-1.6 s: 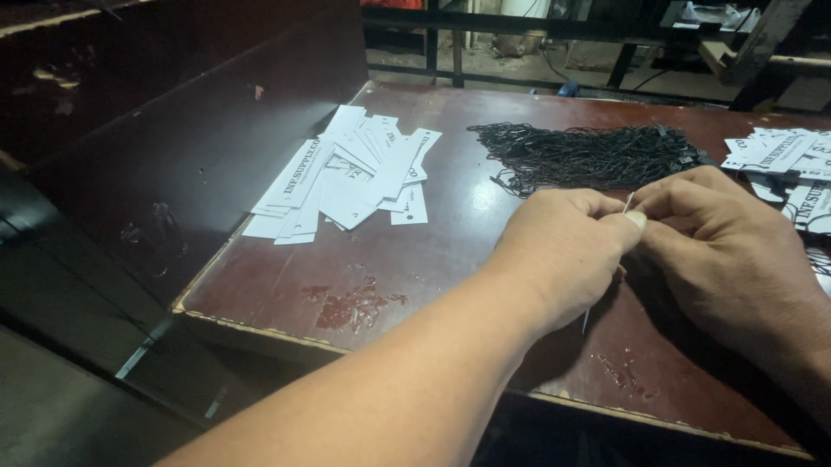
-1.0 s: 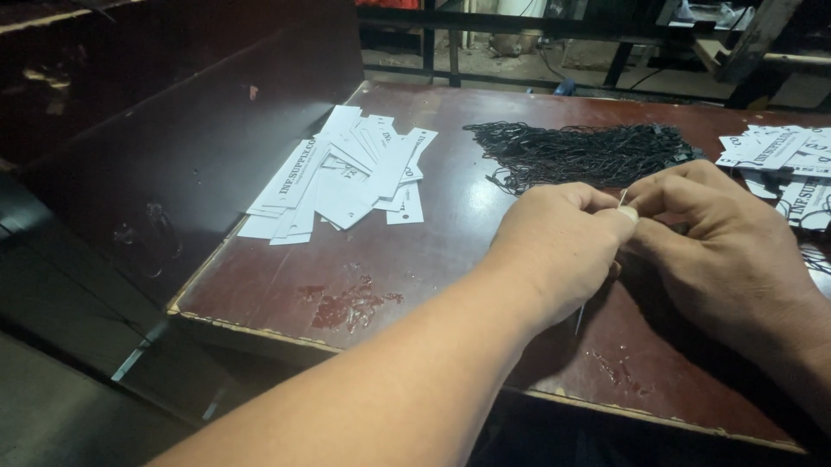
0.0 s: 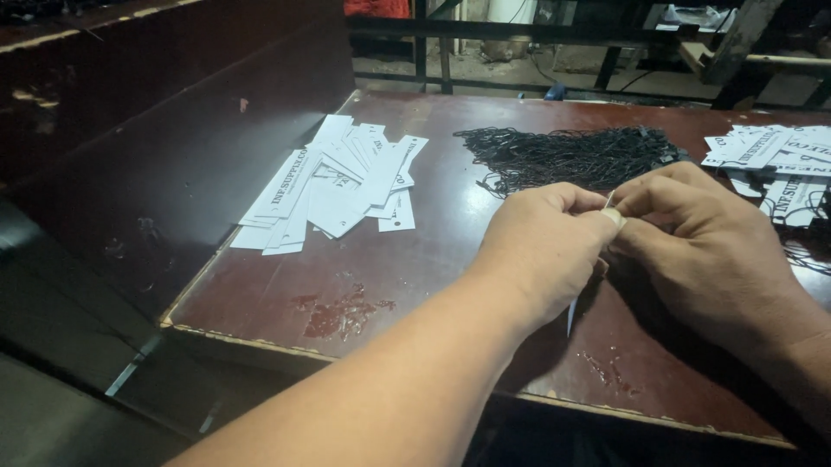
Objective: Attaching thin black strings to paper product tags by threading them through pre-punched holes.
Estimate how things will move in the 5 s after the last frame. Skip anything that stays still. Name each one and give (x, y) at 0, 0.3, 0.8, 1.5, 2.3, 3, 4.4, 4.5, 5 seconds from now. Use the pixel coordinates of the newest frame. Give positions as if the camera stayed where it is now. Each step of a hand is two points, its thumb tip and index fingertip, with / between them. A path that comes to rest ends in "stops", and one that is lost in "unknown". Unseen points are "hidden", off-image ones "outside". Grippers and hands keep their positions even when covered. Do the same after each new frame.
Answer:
white paper tag: (588, 266) (591, 263) (594, 270) (598, 291) (719, 105) (733, 103) (681, 147) (682, 142) outside
thin black string: hidden hidden hidden (573, 197) (736, 17) hidden hidden hidden hidden
left hand: (620, 219)/(623, 223) (618, 222)/(623, 221) (592, 208)/(598, 224) (568, 240)/(567, 232) (498, 151)/(519, 157) (496, 147)/(508, 171) (609, 266)/(606, 268) (608, 262)/(606, 272) (602, 258)/(601, 278)
right hand: (601, 234)/(607, 231) (608, 225)/(610, 225) (601, 231)/(598, 236) (590, 241)/(580, 214) (683, 168)/(674, 185) (692, 167)/(688, 183) (718, 171)/(726, 162) (705, 185)/(725, 163) outside

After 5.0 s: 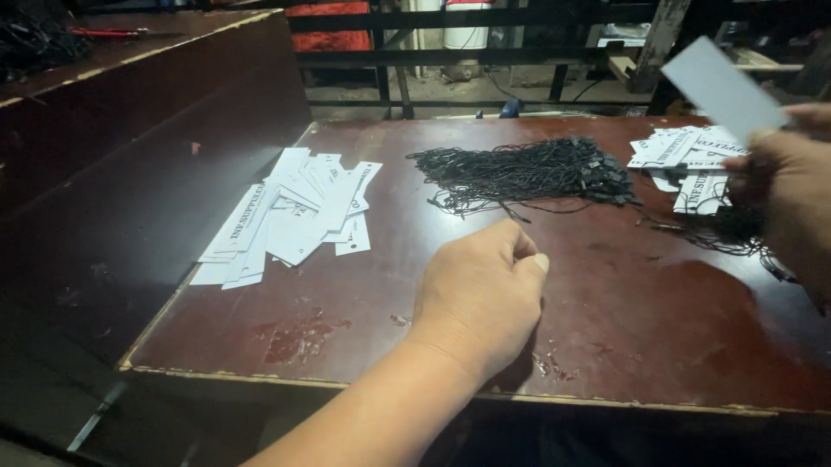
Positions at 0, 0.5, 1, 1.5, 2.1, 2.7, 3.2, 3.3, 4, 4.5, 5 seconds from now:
white paper tag: (727, 93) (793, 64) (706, 74) (726, 104) (759, 140) (773, 157) stops
thin black string: hidden hidden (712, 158) (730, 162) hidden hidden hidden hidden hidden hidden hidden
left hand: (530, 259)/(533, 277) (540, 258)/(542, 267) (754, 193)/(694, 184) (618, 226)/(625, 241) (458, 228)/(462, 225) (562, 275)/(551, 249) (615, 257)/(579, 237) (616, 259)/(578, 238) (613, 261)/(572, 247) stops
right hand: (757, 141)/(787, 105) (818, 112)/(790, 125) (704, 128)/(670, 130) (727, 139)/(709, 141) (780, 124)/(785, 133) (631, 209)/(627, 205) (625, 211)/(623, 212) (622, 210)/(620, 214) (618, 199)/(640, 210) (637, 188)/(660, 194) (632, 206)/(636, 199)

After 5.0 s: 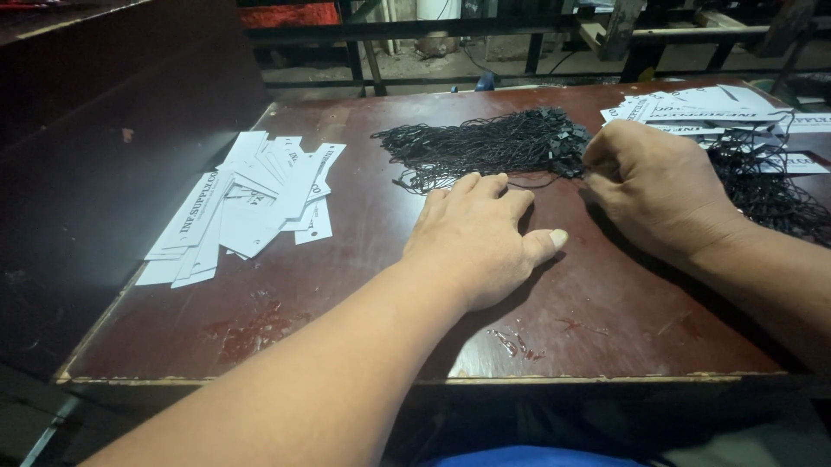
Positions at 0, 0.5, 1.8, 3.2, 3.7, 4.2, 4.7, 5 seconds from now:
thin black string: hidden (587, 168) (658, 198) (483, 217) (481, 229) (471, 218) (485, 215) (486, 208)
left hand: (564, 232)/(529, 214) (603, 230)/(571, 208) (460, 156)/(466, 166) (470, 223)/(464, 179) (471, 209)/(474, 188) (465, 195)/(461, 185) (490, 193)/(477, 189) (483, 199)/(475, 180)
right hand: (590, 174)/(594, 166) (594, 167)/(596, 158) (685, 187)/(657, 187) (491, 215)/(479, 202) (485, 223)/(481, 200) (482, 223)/(478, 218) (484, 214)/(485, 211) (487, 216)/(483, 206)

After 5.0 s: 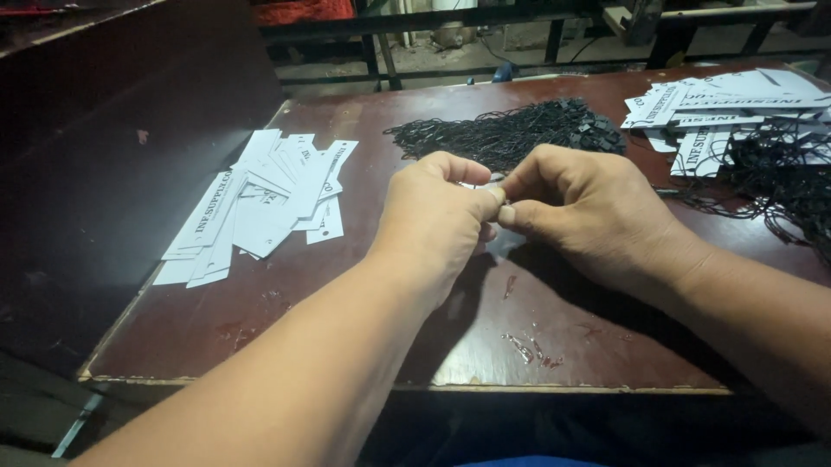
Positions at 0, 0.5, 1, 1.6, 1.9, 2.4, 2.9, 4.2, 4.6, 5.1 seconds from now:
thin black string: (504, 208) (515, 212) (518, 216) (515, 210) (523, 196) (526, 213) (524, 213) (526, 214) (522, 216) (529, 218)
white paper tag: hidden hidden (311, 162) (323, 114) (410, 169) (504, 211) (509, 222) (511, 227) (508, 230) (512, 234)
left hand: (500, 198)/(492, 178) (385, 178)/(390, 160) (338, 191)/(273, 180) (332, 137)/(335, 116) (396, 182)/(422, 160) (513, 182)/(524, 208) (518, 182)/(521, 176) (521, 180)/(531, 180) (520, 182)/(532, 181) (523, 184)/(532, 193)
right hand: (505, 216)/(501, 205) (513, 185)/(514, 208) (514, 190)/(518, 212) (512, 184)/(511, 211) (520, 175)/(520, 195) (523, 186)/(518, 195) (525, 183)/(519, 199) stops

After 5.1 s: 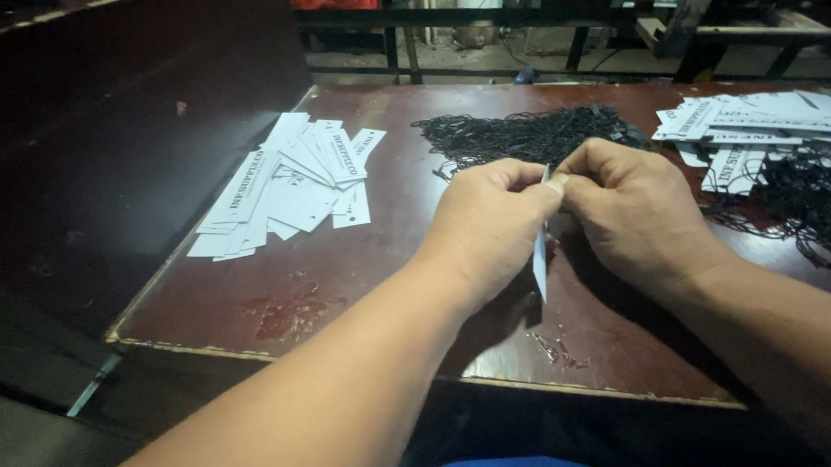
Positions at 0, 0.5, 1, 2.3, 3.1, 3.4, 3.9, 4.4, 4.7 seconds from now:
white paper tag: (541, 235) (543, 224) (537, 226) (545, 254) (555, 253) (542, 249) (553, 232) (544, 213) (580, 141)
left hand: (560, 185)/(567, 195) (550, 173)/(557, 198) (532, 186)/(529, 191) (533, 180)/(528, 207) (533, 180)/(529, 207) (528, 182)/(527, 204) (512, 176)/(517, 192) (508, 183)/(514, 195) (517, 182)/(523, 191)
right hand: (563, 189)/(556, 200) (554, 193)/(558, 215) (543, 196)/(542, 213) (557, 200)/(543, 214) (551, 201)/(541, 210) (556, 196)/(545, 206) (520, 226)/(524, 192) (514, 235)/(518, 200) (535, 189)/(539, 234)

